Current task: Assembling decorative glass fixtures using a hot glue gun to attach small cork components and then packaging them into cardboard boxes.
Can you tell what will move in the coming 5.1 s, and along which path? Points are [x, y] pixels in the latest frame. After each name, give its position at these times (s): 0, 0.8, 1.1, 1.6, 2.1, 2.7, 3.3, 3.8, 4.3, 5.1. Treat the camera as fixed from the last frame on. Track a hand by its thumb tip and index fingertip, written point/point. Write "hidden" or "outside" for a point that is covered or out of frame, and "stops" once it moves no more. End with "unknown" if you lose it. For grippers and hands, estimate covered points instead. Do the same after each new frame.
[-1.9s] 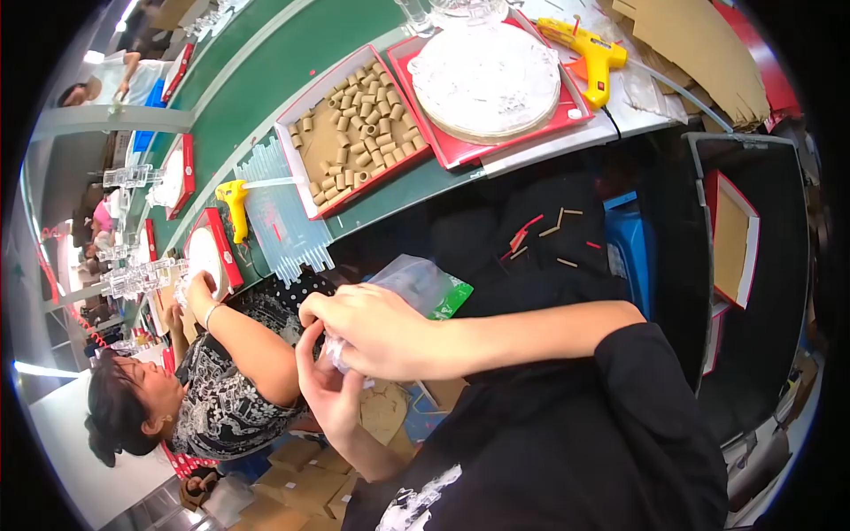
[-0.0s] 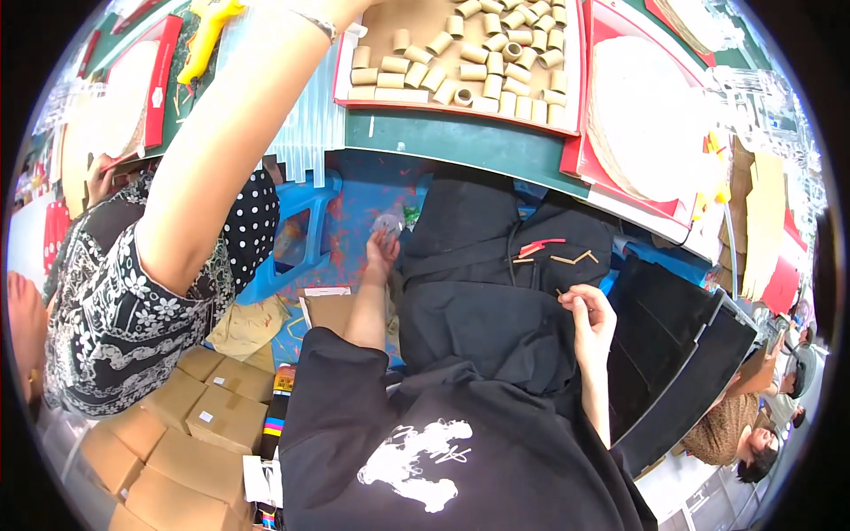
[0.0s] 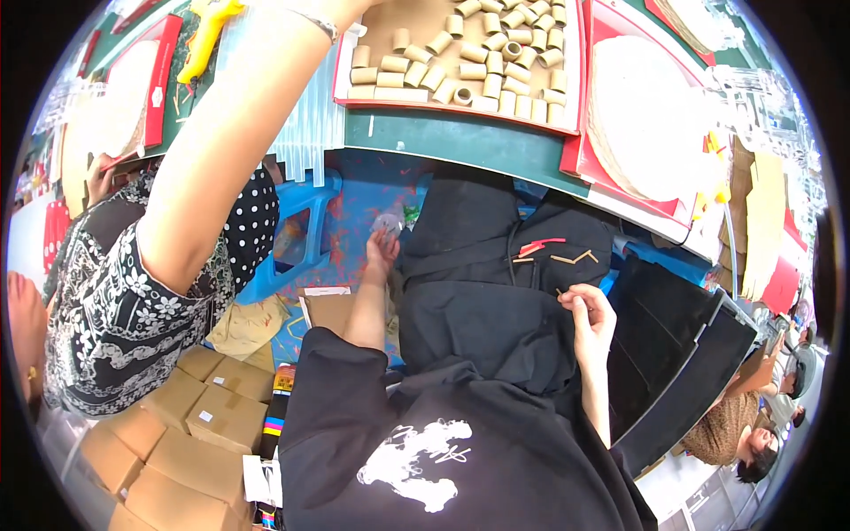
yellow hot glue gun: [715, 183] [715, 183] [715, 183] [715, 183] [693, 157] [734, 196] [718, 221] [721, 207] [722, 251] [736, 311]
small brown cork-like tube: hidden hidden hidden hidden hidden hidden hidden hidden [700, 519] [656, 233]
left hand: [374, 229]/[382, 226] [365, 212]/[374, 222] [515, 214]/[522, 208] [584, 203]/[589, 171] [543, 67]/[527, 46] [502, 102]/[504, 90] [573, 241]/[574, 236] [552, 301]/[561, 282] [667, 530]/[723, 515] [653, 244]/[662, 214]
right hand: [577, 297]/[571, 289] [582, 293]/[578, 293] [649, 332]/[655, 322] [699, 257]/[698, 245] [701, 171]/[682, 164] [715, 200]/[707, 190] [696, 238]/[703, 219] [697, 216]/[706, 206] [697, 254]/[707, 231] [702, 346]/[699, 333]

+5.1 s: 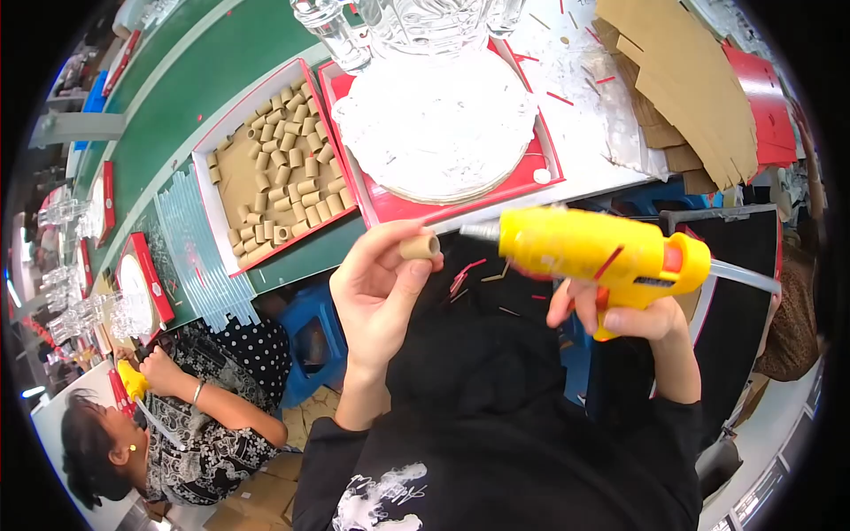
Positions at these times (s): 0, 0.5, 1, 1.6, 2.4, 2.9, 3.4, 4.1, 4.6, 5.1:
yellow hot glue gun: [604, 256] [593, 263] [590, 257] [592, 255] [588, 252] [586, 256] [589, 246] [623, 85] [646, 62] [591, 76]
small brown cork-like tube: [420, 247] [430, 243] [435, 247] [435, 252] [432, 255] [426, 252] [424, 244] [422, 269] [431, 282] [462, 290]
left hand: [424, 259]/[416, 226] [422, 256]/[422, 226] [431, 263]/[431, 228] [435, 266]/[426, 233] [436, 265]/[416, 234] [427, 267]/[412, 234] [420, 256]/[410, 229] [413, 278]/[422, 259] [426, 285]/[428, 269] [457, 294]/[455, 279]
right hand: [605, 317]/[588, 305] [592, 322]/[584, 322] [593, 317]/[582, 318] [593, 315]/[586, 316] [595, 307]/[591, 319] [593, 313]/[590, 321] [593, 299]/[574, 287] [601, 112]/[601, 91] [619, 63]/[617, 62] [562, 82]/[561, 80]

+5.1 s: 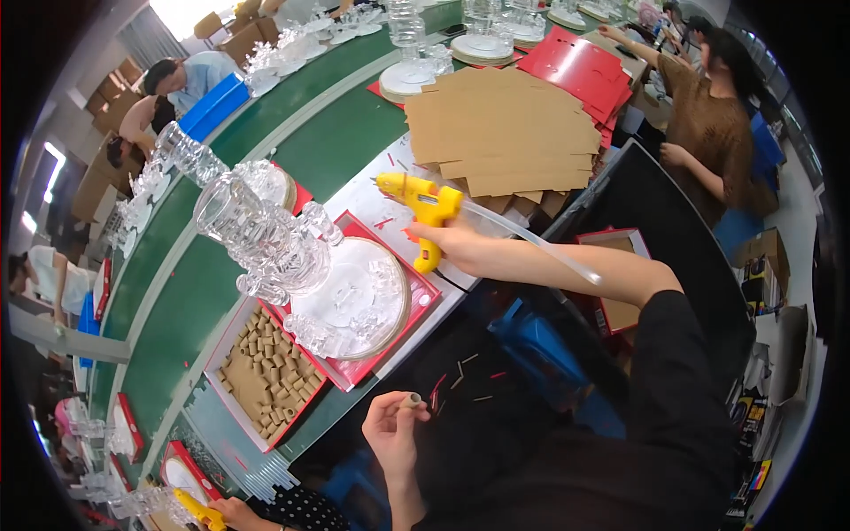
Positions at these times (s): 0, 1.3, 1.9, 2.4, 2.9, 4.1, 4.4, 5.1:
small brown cork-like tube: [410, 400] [460, 358] [465, 357] [456, 357] [446, 358] [411, 339] [414, 322] [419, 302]
small white round cap: [425, 299] [425, 299] [425, 299] [425, 299] [425, 299] [421, 287] [425, 272] [430, 272]
left hand: [405, 403]/[405, 396] [461, 364]/[459, 352] [468, 360]/[465, 350] unknown
right hand: [408, 226]/[412, 222] [411, 110]/[420, 103] [412, 120]/[431, 117] [426, 109]/[443, 111] [492, 175]/[489, 176] [429, 291]/[419, 287] [430, 280]/[418, 281] [439, 275]/[424, 265]

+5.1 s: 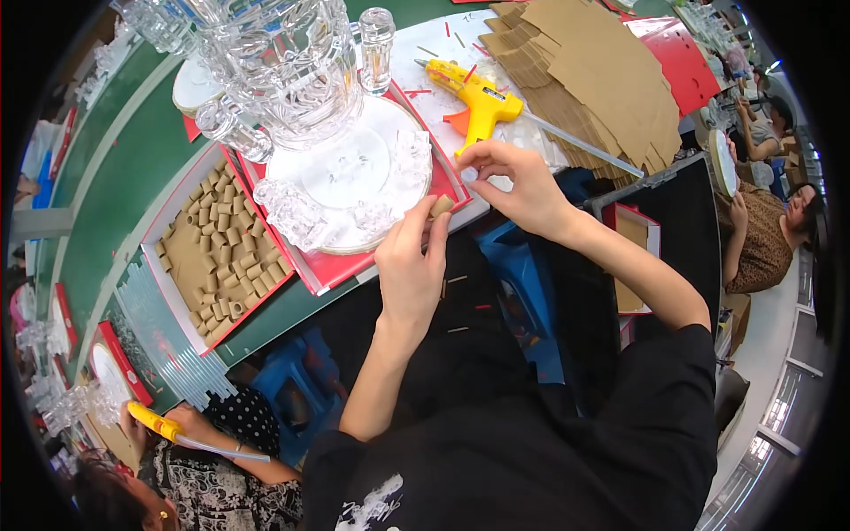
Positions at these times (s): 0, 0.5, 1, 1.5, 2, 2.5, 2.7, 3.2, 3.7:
small white round cap: [469, 174] [456, 189] [457, 191] [456, 193] [457, 196] [455, 201] [457, 199] [444, 195] hidden
left hand: [444, 217]/[434, 199] [446, 213]/[438, 195] [449, 212]/[438, 196] [449, 213]/[438, 198] [449, 215]/[439, 200] [447, 219]/[440, 204] [447, 218]/[438, 204] [445, 212]/[433, 200] [450, 210]/[424, 180]
right hand: [477, 182]/[464, 163] [468, 199]/[449, 167] [466, 201]/[446, 171] [464, 206]/[445, 175] [465, 207]/[444, 180] [462, 209]/[442, 188] [464, 209]/[443, 187] [506, 279]/[498, 272] [442, 199]/[450, 184]

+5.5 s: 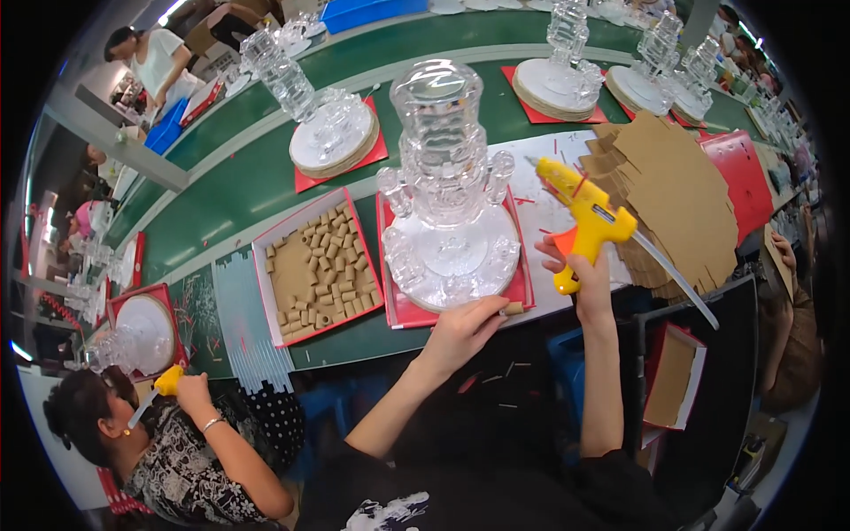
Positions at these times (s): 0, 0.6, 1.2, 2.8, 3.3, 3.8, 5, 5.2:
yellow hot glue gun: [588, 216] [598, 334] [586, 340] [585, 340] [586, 338] [583, 345] [605, 347] [605, 348]
left hand: [503, 319]/[507, 300] [500, 310]/[503, 290] [495, 313]/[500, 292] [495, 312]/[500, 293] [496, 312]/[501, 293] [499, 315]/[499, 294] [512, 300]/[509, 288] [515, 297]/[514, 287]
right hand: [571, 251]/[564, 230] [584, 383]/[582, 357] [581, 385]/[570, 353] [579, 384]/[570, 350] [577, 383]/[570, 348] [568, 387]/[568, 354] [580, 380]/[583, 360] [580, 380]/[583, 360]

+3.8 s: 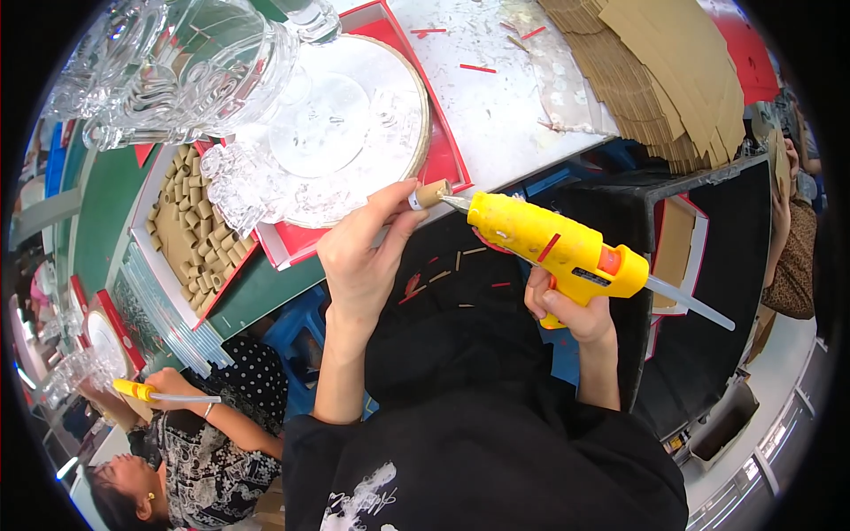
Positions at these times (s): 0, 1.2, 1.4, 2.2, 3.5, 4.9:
yellow hot glue gun: [558, 250] [584, 245] [584, 244] [580, 236] [564, 77] [515, 83]
small brown cork-like tube: [433, 194] [438, 175] hidden hidden hidden hidden
glass fixture on round base in red box: [291, 113] [291, 113] [291, 113] [291, 113] [275, 76] outside
left hand: [417, 212]/[408, 182] [433, 185]/[425, 168] [437, 180]/[433, 163] [442, 179]/[434, 174] unknown
right hand: [541, 303]/[536, 250] [558, 288]/[560, 256] [558, 286]/[560, 256] [548, 283]/[551, 257] [532, 96]/[540, 82] [496, 111]/[503, 95]

